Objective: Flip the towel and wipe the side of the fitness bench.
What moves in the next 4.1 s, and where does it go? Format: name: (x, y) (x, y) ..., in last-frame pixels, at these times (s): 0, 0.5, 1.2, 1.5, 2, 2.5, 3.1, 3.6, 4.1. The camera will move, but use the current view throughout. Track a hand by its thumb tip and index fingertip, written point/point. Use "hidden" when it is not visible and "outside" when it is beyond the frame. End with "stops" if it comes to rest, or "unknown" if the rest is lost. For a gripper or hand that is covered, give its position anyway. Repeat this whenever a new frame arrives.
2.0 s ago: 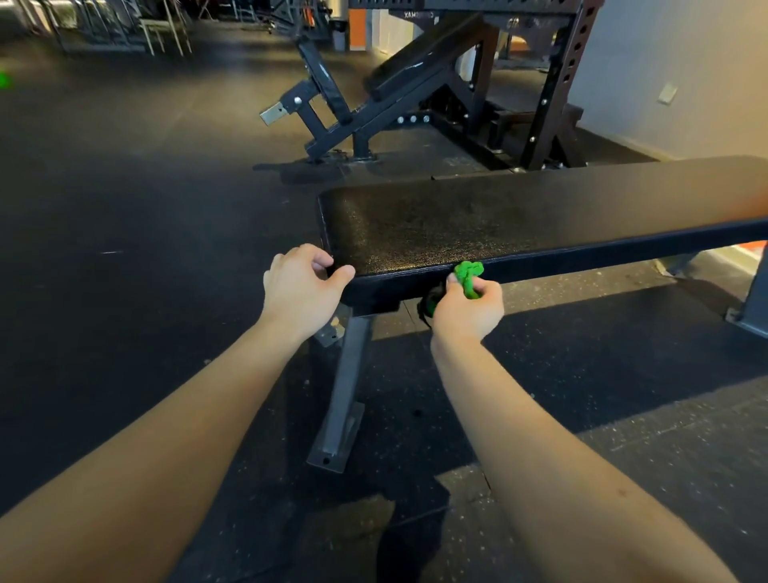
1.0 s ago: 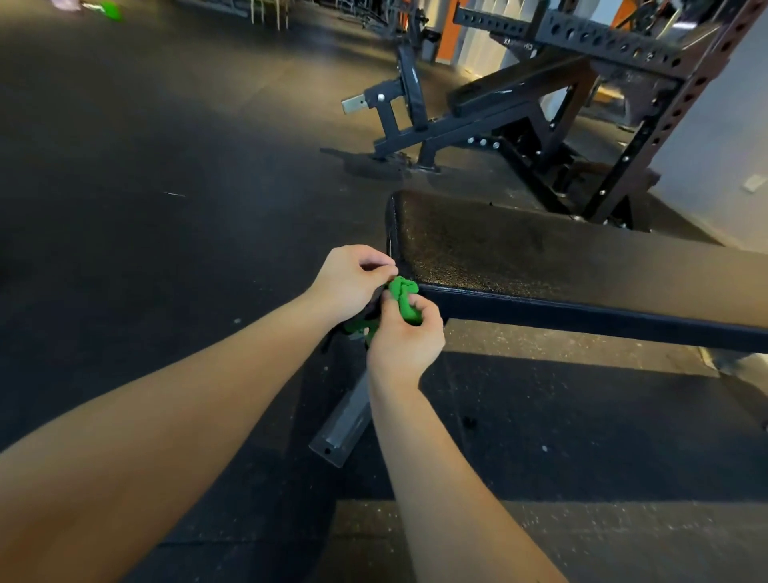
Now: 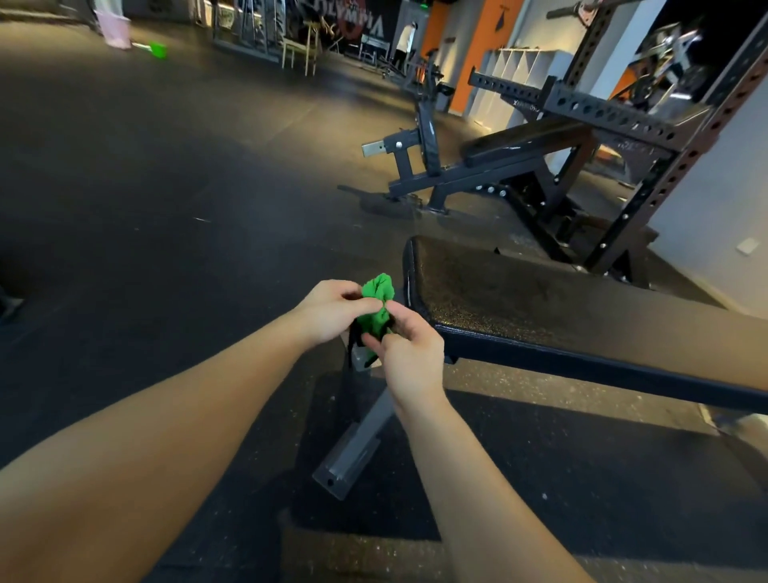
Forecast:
green towel with black trim: (376, 305) (402, 307) (402, 317) (397, 282) (402, 267) (400, 266) (398, 246) (401, 240) (402, 252)
left hand: (381, 300)/(379, 303) (406, 303)/(407, 303) (407, 315)/(404, 320) (401, 286)/(401, 295) (404, 275)/(404, 278) (403, 274)/(402, 278) (402, 254)/(401, 257) (403, 247)/(402, 248) (403, 263)/(407, 261)
right hand: (386, 338)/(384, 302) (440, 301)/(429, 294) (430, 329)/(430, 308) (432, 329)/(431, 308) (431, 327)/(431, 310) (425, 322)/(426, 304) (414, 288)/(418, 280) stops

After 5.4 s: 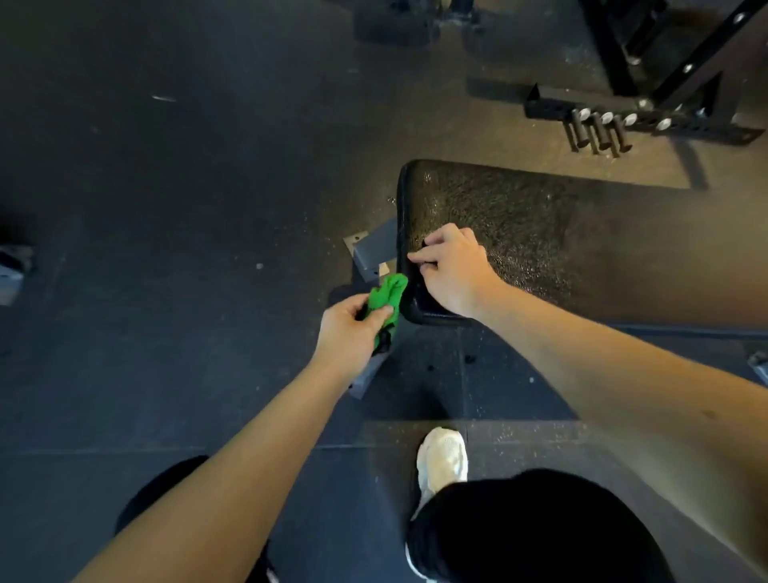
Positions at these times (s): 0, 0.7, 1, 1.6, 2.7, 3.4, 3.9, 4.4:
green towel with black trim: (386, 303) hidden hidden hidden outside outside outside outside

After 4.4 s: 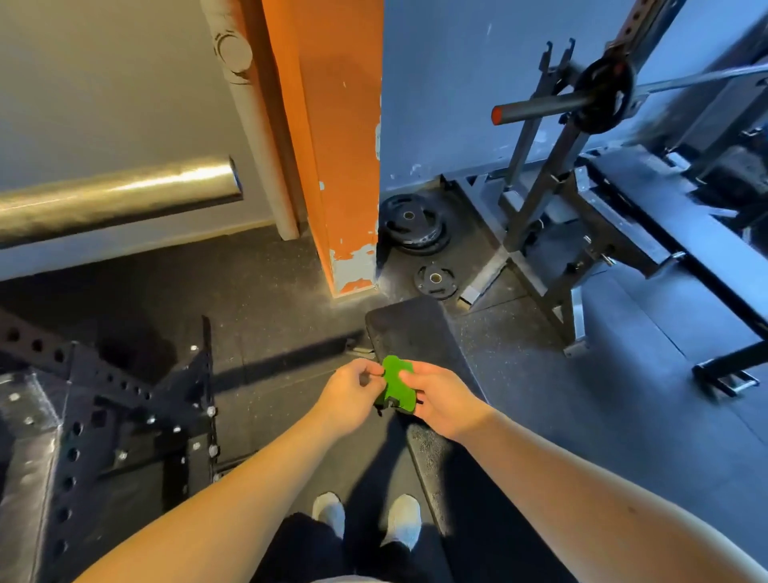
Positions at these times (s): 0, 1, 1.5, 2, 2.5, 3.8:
green towel with black trim: (397, 385) (426, 298) (402, 296) (373, 306) (396, 298) (400, 298)
left hand: (381, 379)/(382, 374) (419, 298)/(422, 292) (384, 303)/(384, 302) (368, 315)/(367, 315) stops
right hand: (403, 378)/(391, 369) (428, 298)/(425, 296) (404, 298)/(404, 289) (375, 306)/(373, 308) (396, 300)/(397, 302) (401, 298)/(399, 301)

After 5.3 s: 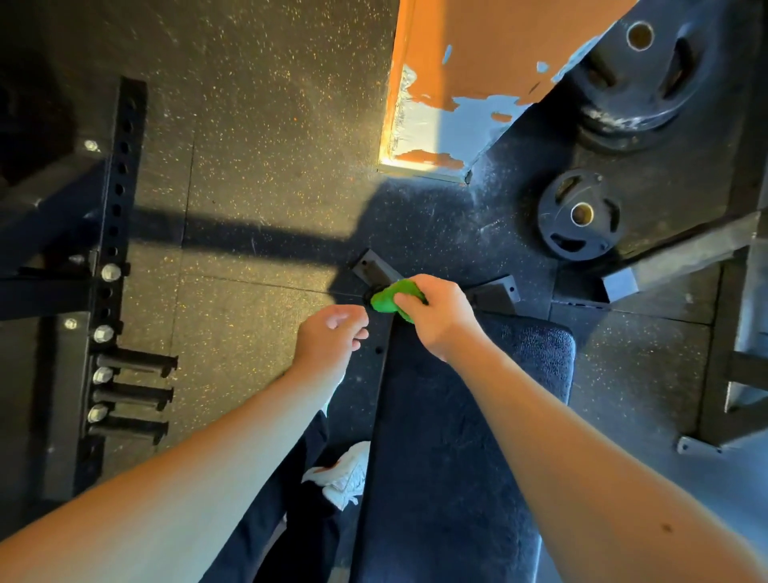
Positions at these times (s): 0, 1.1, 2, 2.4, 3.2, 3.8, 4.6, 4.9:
green towel with black trim: (395, 298) (305, 500) (356, 325) (371, 363) (379, 358) (383, 340) (366, 434) (377, 380)
left hand: (365, 316)/(365, 314) (302, 473)/(313, 474) (347, 321)/(339, 305) (369, 359)/(370, 350) (377, 356)/(379, 337) (382, 338)/(382, 330) (368, 432)/(371, 428) (371, 379)/(376, 367)
right hand: (401, 295)/(391, 298) (323, 506)/(309, 489) (383, 394)/(400, 375) (385, 393)/(402, 372) (385, 404)/(397, 381) (384, 424)/(394, 397) (377, 451)/(381, 423) (380, 448)/(384, 423)

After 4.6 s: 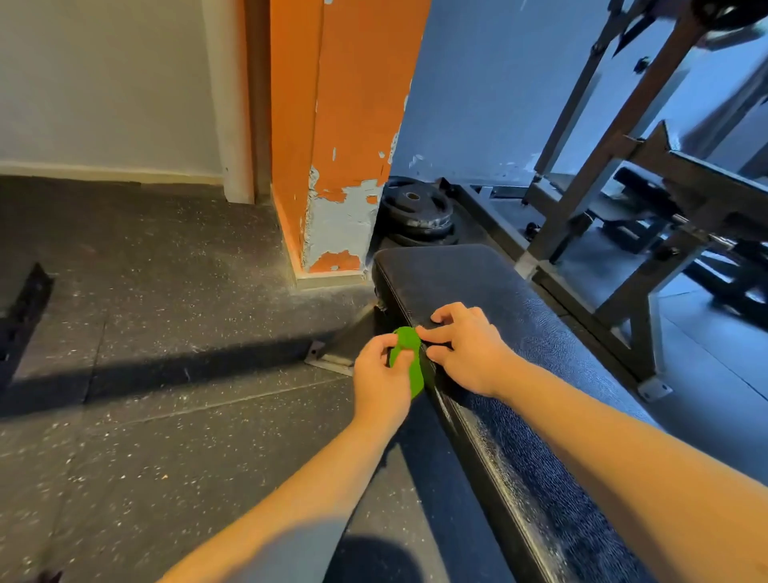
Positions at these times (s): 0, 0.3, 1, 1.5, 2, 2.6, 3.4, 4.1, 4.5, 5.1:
green towel with black trim: (408, 355) (389, 312) (397, 278) (414, 348) (417, 359) (444, 301) (441, 405) (430, 399) (454, 439) (428, 378)
left hand: (408, 348)/(409, 339) (384, 309)/(382, 301) (396, 280)/(391, 270) (407, 354)/(411, 336) (415, 356)/(415, 346) (438, 299)/(441, 285) (440, 403)/(441, 387) (431, 393)/(432, 380) (456, 435)/(458, 425) (432, 368)/(427, 364)
right hand: (427, 342)/(415, 326) (429, 344)/(417, 328) (437, 341)/(427, 328) (445, 362)/(437, 354) (449, 371)/(441, 359) (474, 386)/(466, 373) (465, 395)/(448, 391) (466, 396)/(458, 384) stops

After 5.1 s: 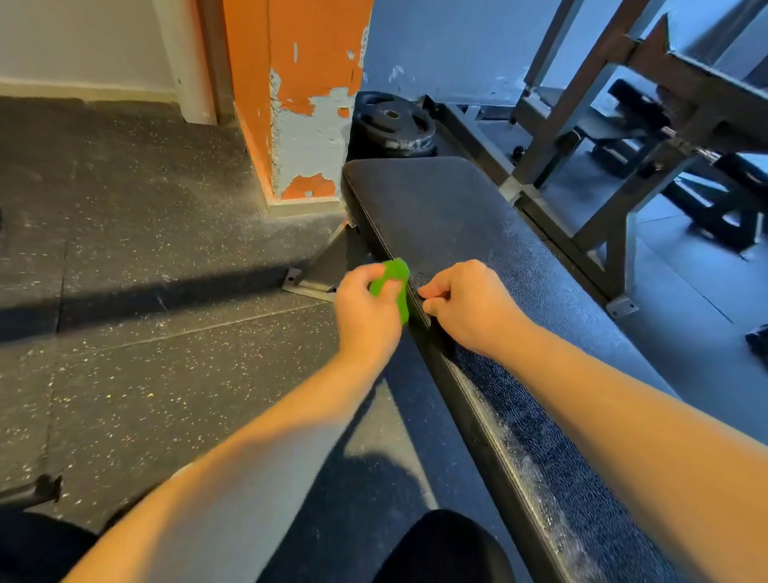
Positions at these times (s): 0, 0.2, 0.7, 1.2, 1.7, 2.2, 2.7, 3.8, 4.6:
green towel with black trim: (395, 284) (410, 321) (410, 337) (351, 317) (384, 335) (406, 311) (439, 307) (433, 374) (457, 406)
left hand: (398, 273)/(394, 271) (411, 315)/(412, 305) (412, 325)/(411, 317) (358, 295)/(344, 281) (389, 314)/(373, 308) (406, 297)/(397, 285) (440, 304)/(435, 286) (430, 369)/(435, 363) (463, 391)/(466, 396)
right hand: (429, 301)/(423, 293) (428, 300)/(422, 293) (427, 300)/(421, 294) (429, 295)/(433, 307) (442, 289)/(435, 296) (498, 397)/(485, 401) (493, 411)/(485, 403) (496, 415)/(483, 419) (544, 509)/(523, 493)

